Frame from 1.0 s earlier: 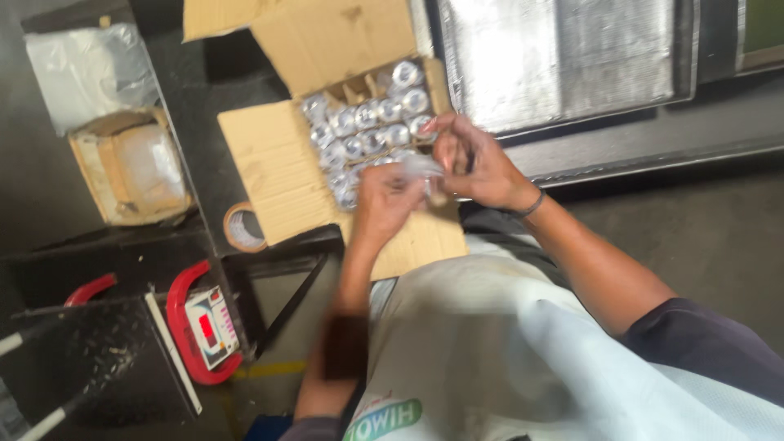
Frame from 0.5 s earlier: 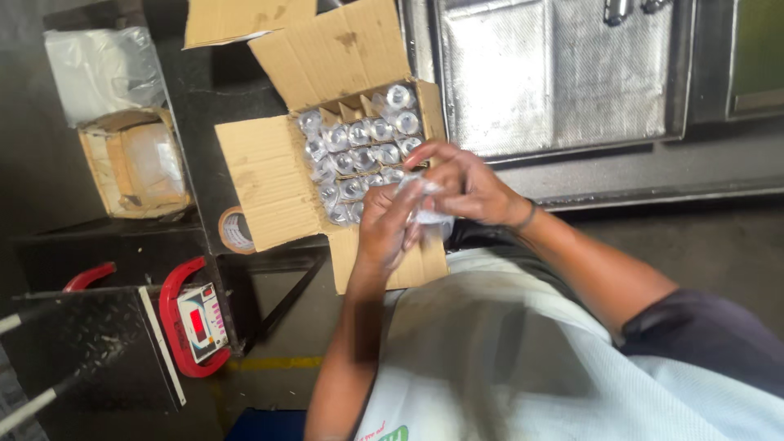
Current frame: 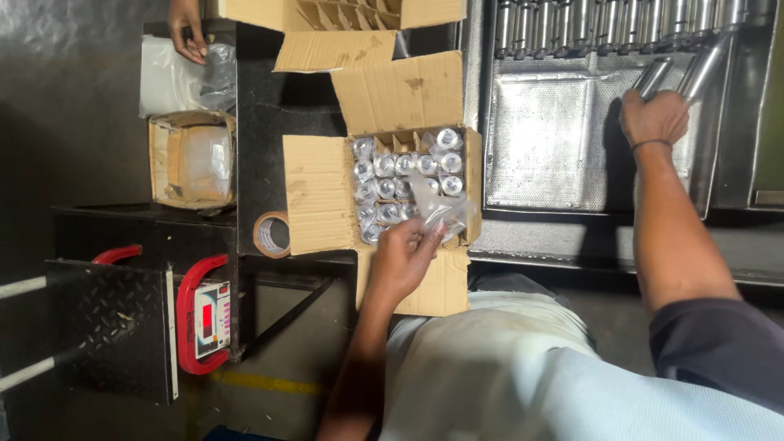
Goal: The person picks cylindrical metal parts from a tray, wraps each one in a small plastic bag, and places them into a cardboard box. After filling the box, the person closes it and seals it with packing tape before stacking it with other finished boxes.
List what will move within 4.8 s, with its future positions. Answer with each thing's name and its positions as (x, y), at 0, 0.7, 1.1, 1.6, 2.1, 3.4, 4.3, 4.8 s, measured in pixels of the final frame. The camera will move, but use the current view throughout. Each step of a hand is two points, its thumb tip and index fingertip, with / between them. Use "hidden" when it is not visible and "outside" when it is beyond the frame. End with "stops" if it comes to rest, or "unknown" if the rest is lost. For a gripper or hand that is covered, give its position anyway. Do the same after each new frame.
shiny metal cylinder: (648, 83) (416, 245) (386, 148) (382, 142) stops
shiny metal cylinder: (702, 69) (702, 69) (702, 69) (702, 69) (702, 69) (702, 69) (702, 69) (661, 74)
small clear plastic bag: (439, 208) (409, 239) (388, 150) (382, 142) stops
small clear plastic bag: hidden hidden hidden hidden hidden (435, 197) (465, 206) (448, 208)
small clear plastic bag: hidden hidden hidden hidden hidden (353, 238) (425, 252) (426, 267)
left hand: (440, 229)/(433, 244) (385, 207)/(397, 224) (384, 240)/(395, 253) (276, 208)/(289, 220) (257, 169)/(243, 142) (349, 213)/(343, 207) (451, 215)/(440, 214) (432, 210)/(425, 219)
right hand: (635, 90)/(647, 104) (444, 240)/(435, 225) (406, 143)/(410, 131) (440, 136)/(446, 130) (432, 187)/(428, 170) (449, 187)/(439, 178) (495, 207)/(507, 154) (645, 82)/(643, 102)

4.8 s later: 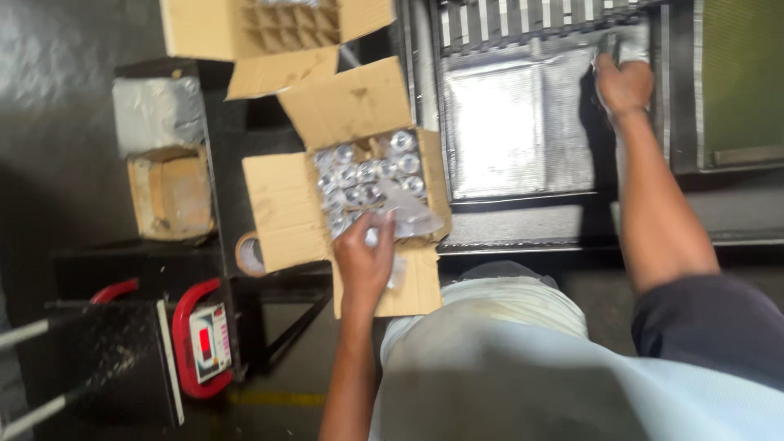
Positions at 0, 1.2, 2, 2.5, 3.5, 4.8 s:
shiny metal cylinder: (608, 51) (360, 149) stops
shiny metal cylinder: hidden hidden hidden hidden (506, 130) (427, 128)
small clear plastic bag: (408, 211) (360, 149) stops
small clear plastic bag: (393, 269) (354, 255) (426, 189) (409, 202) (428, 172) (428, 130)
left hand: (391, 214)/(388, 224) (343, 222)/(343, 205) (420, 218)/(419, 220) (400, 214)/(390, 224) (411, 182)/(408, 189) (292, 228)/(304, 241)
right hand: (597, 61)/(599, 80) (399, 168)/(395, 140) (435, 199)/(440, 187) (454, 199)/(462, 138) (534, 111)/(526, 146) (424, 131)/(435, 113)

